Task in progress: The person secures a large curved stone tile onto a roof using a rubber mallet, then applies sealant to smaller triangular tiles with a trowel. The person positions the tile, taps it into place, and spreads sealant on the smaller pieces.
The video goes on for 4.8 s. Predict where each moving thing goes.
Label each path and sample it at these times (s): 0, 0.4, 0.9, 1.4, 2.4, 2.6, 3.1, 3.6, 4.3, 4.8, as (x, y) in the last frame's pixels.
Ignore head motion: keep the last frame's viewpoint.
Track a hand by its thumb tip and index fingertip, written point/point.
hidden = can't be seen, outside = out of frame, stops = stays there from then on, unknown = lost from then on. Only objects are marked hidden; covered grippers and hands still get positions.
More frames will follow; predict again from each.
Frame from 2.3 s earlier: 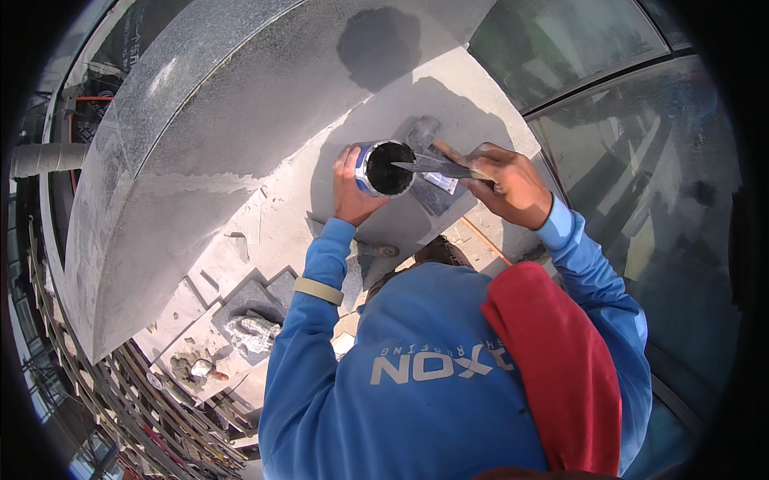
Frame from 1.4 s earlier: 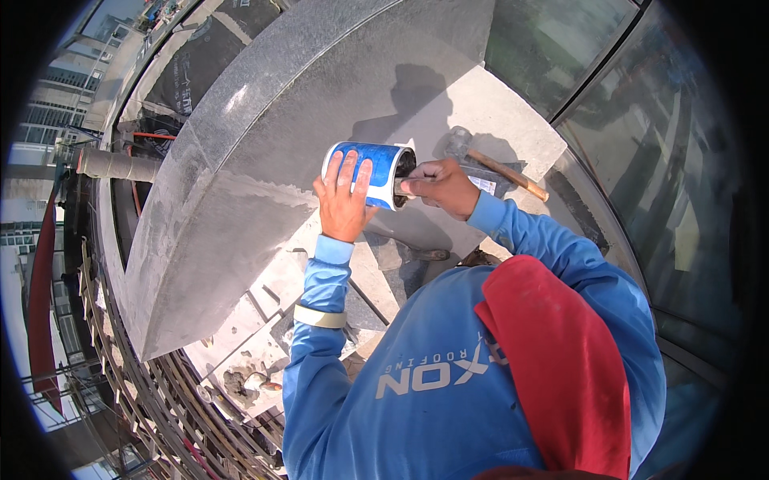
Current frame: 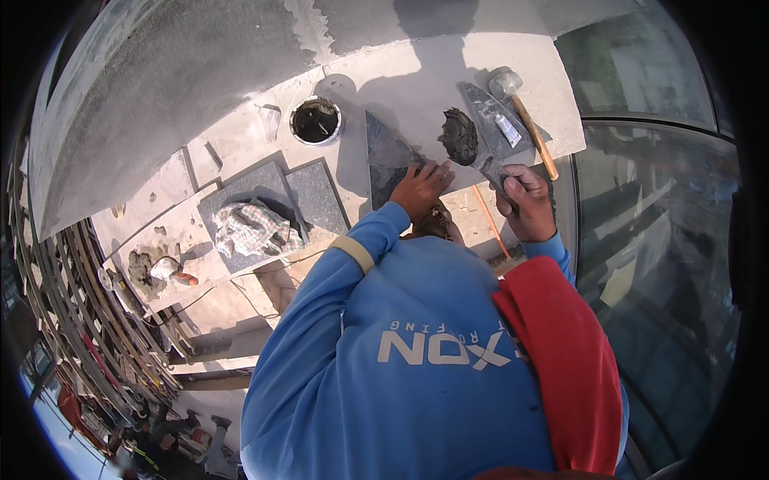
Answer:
blue and white can of dark paste: (316, 122) (316, 122) (316, 122) (316, 122) (352, 115) (353, 108) (344, 90) (322, 113) (318, 119) (318, 119)
narrow putty knife: (487, 166) (449, 166) (413, 176) (421, 197) (396, 108) (385, 106) (394, 113) (442, 136) (416, 194) (434, 190)
wide scraper with wooden handle: hidden (347, 199) (324, 211) (315, 210) (347, 248) (347, 248) (347, 248) (347, 248) (347, 248) (311, 220)
left hand: (433, 193)/(445, 175) (368, 235)/(385, 218) (332, 241)/(345, 222) (333, 242)/(346, 224) (374, 133)/(331, 99) (375, 131)/(343, 95) (362, 118)/(325, 79) (349, 131)/(293, 111) (329, 237)/(313, 233) (332, 216)/(316, 222)
right hand: (506, 180)/(497, 173) (472, 172)/(459, 167) (430, 195)/(415, 181) (442, 211)/(425, 198) (406, 118)/(420, 111) (386, 117)/(398, 110) (405, 110)/(400, 119) (468, 145)/(461, 144) (435, 212)/(417, 199) (458, 208)/(442, 189)

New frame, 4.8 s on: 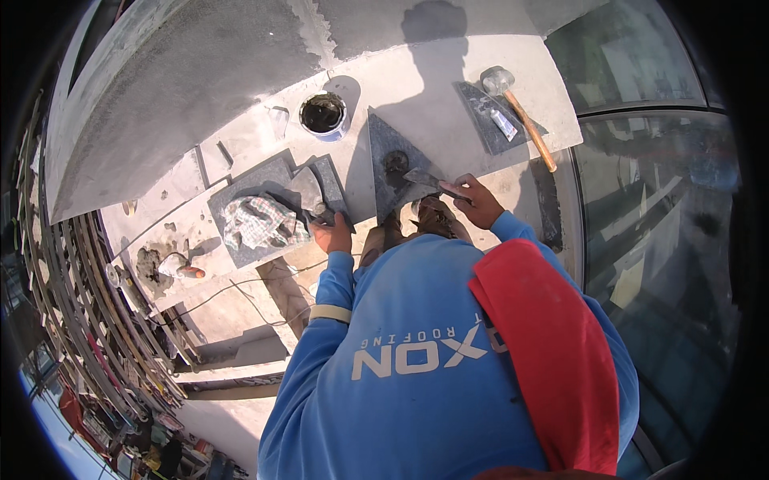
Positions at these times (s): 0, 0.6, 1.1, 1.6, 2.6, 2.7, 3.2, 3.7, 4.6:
blue and white can of dark paste: (324, 116) (324, 116) (329, 111) (333, 96) (371, 110) (348, 112) (330, 115) stops
narrow putty knife: (435, 182) (439, 120) (368, 101) (340, 89) (420, 131) (425, 133) (424, 180) (408, 195) (500, 141)
left hand: (338, 213)/(322, 220) (325, 203)/(306, 207) (355, 125)/(307, 111) (361, 122)/(318, 74) (365, 142)/(341, 85) (364, 141)/(320, 95) (349, 137)/(310, 115) (333, 236)/(321, 222) (339, 250)/(330, 240)
right hand: (459, 199)/(442, 181) (457, 129)/(445, 118) (380, 106)/(390, 100) (347, 98)/(351, 89) (440, 130)/(441, 151) (452, 136)/(450, 153) (431, 191)/(432, 175) (424, 218)/(408, 200) (500, 156)/(507, 143)

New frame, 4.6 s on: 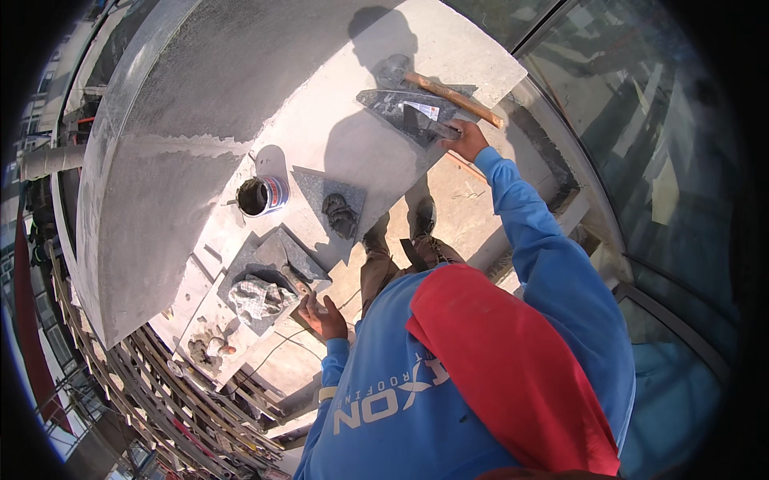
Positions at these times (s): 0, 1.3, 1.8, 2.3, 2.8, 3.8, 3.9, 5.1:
narrow putty knife: (433, 126) (406, 131) (406, 131) (406, 131) (406, 131) (406, 131) (406, 131) (354, 182)
small white tube: (423, 110) (393, 145) (305, 178) (308, 166) (328, 170) (360, 126) (407, 100) (417, 101)
left hand: (325, 298)/(314, 293) (336, 301)/(328, 296) (338, 323)/(332, 322) (345, 325)/(340, 324) (340, 325)/(334, 325) (336, 325)/(330, 323) (335, 326)/(329, 323) (357, 327)/(352, 326)
right hand: (435, 144)/(440, 124) (393, 153)/(394, 142) (311, 186)/(309, 174) (310, 167)/(311, 159) (330, 168)/(329, 156) (369, 125)/(370, 119) (408, 97)/(411, 95) (378, 182)/(375, 164)

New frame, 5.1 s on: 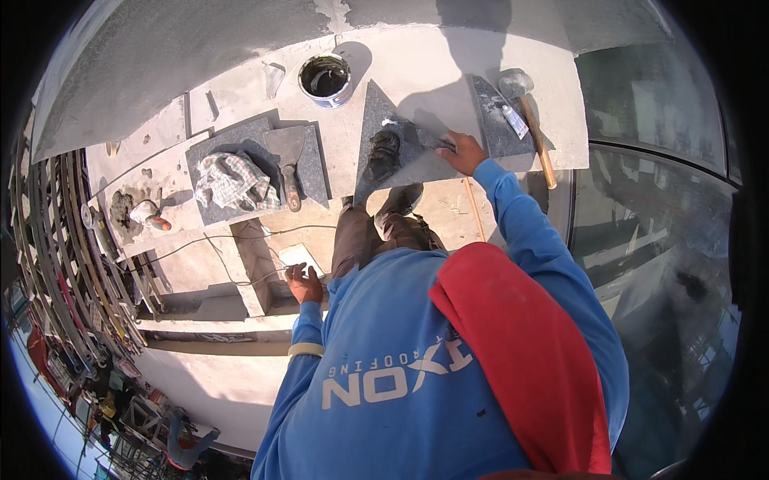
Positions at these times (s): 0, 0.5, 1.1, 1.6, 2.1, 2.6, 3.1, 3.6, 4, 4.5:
narrow putty knife: (427, 139) (400, 140) (394, 149) (403, 158) (399, 167) (397, 157) (389, 159) (400, 153) (392, 154) (405, 151)
left hand: (307, 267)/(303, 264) (297, 249)/(293, 246) (287, 236)/(285, 233) (304, 216)/(302, 213) (292, 219)/(292, 217) (289, 221)/(288, 220) (287, 225)/(286, 224) (293, 221)/(291, 219) stops
right hand: (435, 153)/(440, 136) (433, 154)/(426, 137) (409, 175)/(406, 161) (421, 170)/(422, 157) (415, 171)/(408, 164) (410, 183)/(405, 170) (400, 174)/(395, 162) (399, 175)/(395, 163) (398, 172)/(393, 160) (409, 170)/(407, 155)

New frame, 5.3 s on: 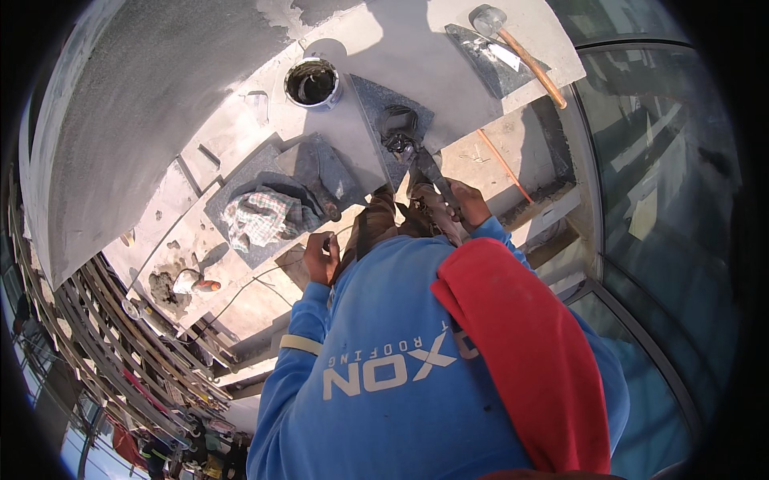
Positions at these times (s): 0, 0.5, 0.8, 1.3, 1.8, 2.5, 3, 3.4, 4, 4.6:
narrow putty knife: (430, 170) (428, 145) (445, 129) (425, 156) (423, 160) (422, 170) (417, 148) (424, 148) (396, 173) (428, 131)
left hand: (333, 237)/(331, 235) (337, 232)/(334, 231) (339, 234)/(336, 233) (363, 243)/(361, 243) (351, 234)/(348, 234) (328, 313)/(330, 294) (265, 247)/(247, 231) (300, 235)/(292, 221) (285, 226)/(280, 216) (285, 230)/(281, 220)
right hand: (454, 184)/(440, 180) (443, 160)/(439, 145) (456, 132)/(450, 128) (440, 152)/(438, 160) (431, 170)/(421, 156) (439, 179)/(427, 172) (424, 168)/(422, 149) (424, 160)/(418, 144) (407, 175)/(400, 166) (431, 160)/(428, 143)

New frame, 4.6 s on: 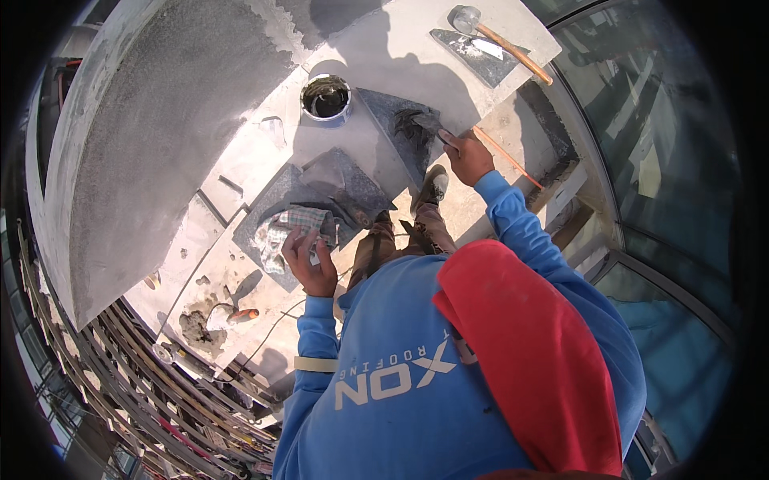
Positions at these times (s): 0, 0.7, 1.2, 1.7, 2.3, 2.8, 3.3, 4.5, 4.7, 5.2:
narrow putty knife: (437, 130) (423, 133) (438, 160) (432, 129) (419, 123) (420, 133) (416, 114) (433, 119) (423, 117) (432, 119)
left hand: (321, 241)/(316, 232) (330, 235)/(326, 224) (339, 233)/(335, 224) (334, 241)/(329, 233) (358, 244)/(351, 237) (389, 237)/(380, 232) (366, 238)/(357, 232) (381, 236)/(372, 229) (387, 237)/(378, 230) (383, 225)/(368, 221)
right hand: (446, 156)/(440, 141) (435, 149)/(425, 137) (454, 168)/(444, 161) (445, 141)/(437, 128) (437, 130)/(424, 124) (435, 133)/(421, 129) (435, 131)/(421, 126) (441, 112)/(430, 115) (429, 110)/(419, 114) (449, 129)/(436, 119)

